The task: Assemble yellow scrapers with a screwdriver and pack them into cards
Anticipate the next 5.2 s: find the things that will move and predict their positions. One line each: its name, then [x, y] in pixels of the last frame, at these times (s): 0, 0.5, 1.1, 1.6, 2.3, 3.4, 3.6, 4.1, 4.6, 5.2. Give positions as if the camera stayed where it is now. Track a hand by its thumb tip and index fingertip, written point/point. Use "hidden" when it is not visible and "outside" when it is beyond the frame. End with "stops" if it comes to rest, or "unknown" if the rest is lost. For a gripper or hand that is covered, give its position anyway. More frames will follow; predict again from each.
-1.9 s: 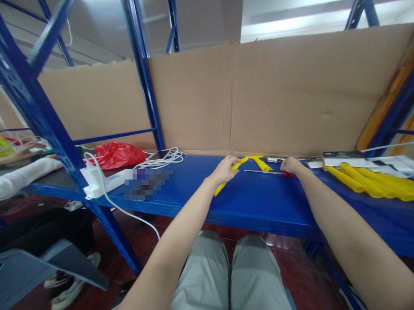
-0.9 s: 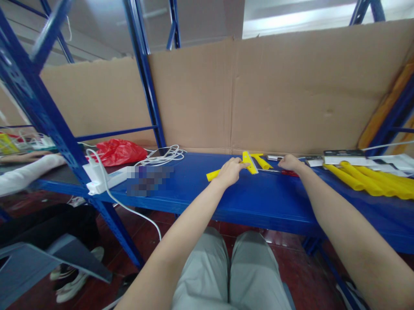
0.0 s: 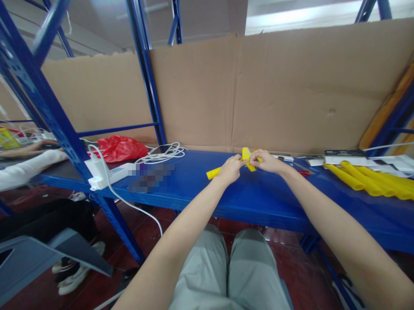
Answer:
yellow scraper: [231, 167] [231, 167] [230, 166] [230, 166] [234, 167] [235, 176] [236, 175] [239, 177] stops
left hand: [238, 164]/[249, 162] [236, 165]/[248, 162] [234, 164]/[245, 159] [235, 164]/[244, 158] [236, 168]/[251, 162] [243, 167]/[241, 154] [245, 168]/[242, 156] [249, 171]/[248, 159] stops
right hand: [251, 162]/[252, 165] [250, 163]/[250, 166] [248, 162]/[247, 164] [245, 160]/[245, 158] [251, 163]/[250, 161] [293, 165]/[289, 166] [292, 165]/[288, 165] unknown

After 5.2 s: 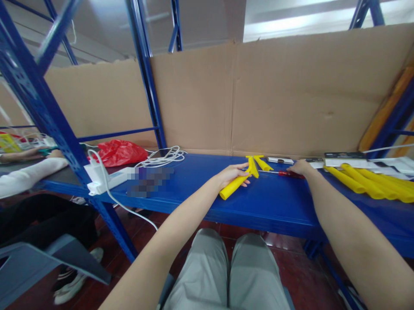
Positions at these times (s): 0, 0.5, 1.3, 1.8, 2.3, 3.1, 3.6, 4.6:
yellow scraper: [239, 181] [238, 180] [240, 178] [240, 179] [239, 178] [239, 178] [237, 175] [228, 176]
left hand: [248, 175]/[249, 163] [246, 174]/[247, 164] [248, 169]/[250, 159] [248, 170]/[251, 160] [247, 170]/[248, 161] [247, 171]/[248, 159] [245, 166]/[246, 153] [233, 167]/[229, 157]

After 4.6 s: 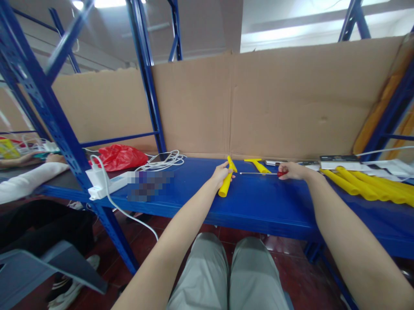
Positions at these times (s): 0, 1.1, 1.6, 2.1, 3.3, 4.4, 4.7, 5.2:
red-handled screwdriver: [268, 174] [265, 165] [265, 164] [265, 164] [260, 163] [258, 163] stops
right hand: [277, 179]/[281, 174] [274, 170]/[276, 166] [273, 170]/[276, 166] [273, 170]/[276, 165] [268, 167]/[267, 167] [265, 166]/[266, 167] [265, 169]/[267, 166] [263, 170]/[265, 167]

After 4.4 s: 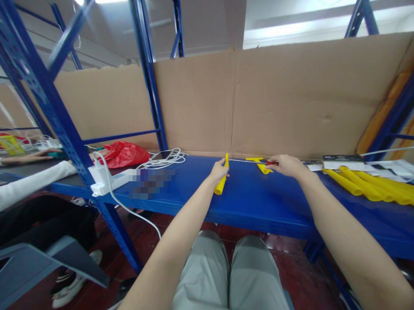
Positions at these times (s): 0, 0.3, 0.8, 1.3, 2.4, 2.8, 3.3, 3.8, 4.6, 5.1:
right hand: [267, 165]/[268, 166] [267, 167]/[268, 165] [264, 168]/[267, 166] stops

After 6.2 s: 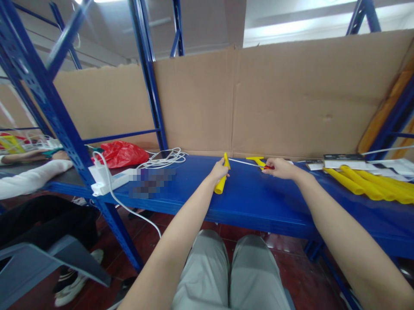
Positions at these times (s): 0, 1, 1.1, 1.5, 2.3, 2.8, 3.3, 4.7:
yellow scraper: [223, 177] [226, 178] [226, 178] [226, 177] [225, 176] [228, 174] [232, 173] [239, 170]
red-handled screwdriver: [257, 166] [261, 170] [262, 170] [270, 171] [270, 176] [269, 173] stops
left hand: [227, 169]/[227, 159] [232, 173]/[233, 167] [232, 173]/[234, 167] [230, 172]/[232, 166] [230, 170]/[231, 163] [234, 168]/[234, 163] [235, 163]/[232, 160] [235, 166]/[235, 163]
right hand: [262, 170]/[267, 170] [265, 175]/[270, 176] [267, 174]/[272, 176] [277, 174]/[279, 175] [276, 178]/[279, 180] [254, 172]/[253, 173] [231, 178]/[238, 178] [239, 173]/[244, 177]

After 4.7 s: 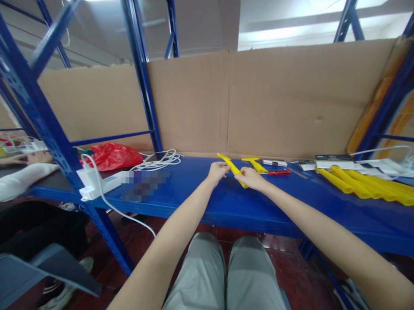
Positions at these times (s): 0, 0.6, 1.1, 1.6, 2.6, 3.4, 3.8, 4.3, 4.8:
yellow scraper: [235, 171] [235, 173] [233, 174] [232, 178] [231, 177] [230, 176] [231, 177] [232, 176] [227, 176]
black and white packaging card: [275, 163] [275, 163] [275, 163] [275, 163] [275, 163] [275, 163] [272, 161] [265, 150] [258, 156]
left hand: [230, 167]/[230, 165] [230, 169]/[231, 166] [233, 168]/[229, 163] [230, 173]/[232, 174] [232, 170]/[231, 171] [225, 170]/[226, 168] [226, 169]/[228, 167] [237, 173]/[232, 172] [231, 175]/[233, 172]
right hand: [234, 175]/[239, 178] [234, 181]/[238, 180] [231, 177]/[235, 185] [231, 175]/[236, 185] [262, 164]/[261, 167] [273, 163]/[280, 162] [276, 162]/[281, 160] [268, 150]/[275, 149] [266, 153]/[265, 150]

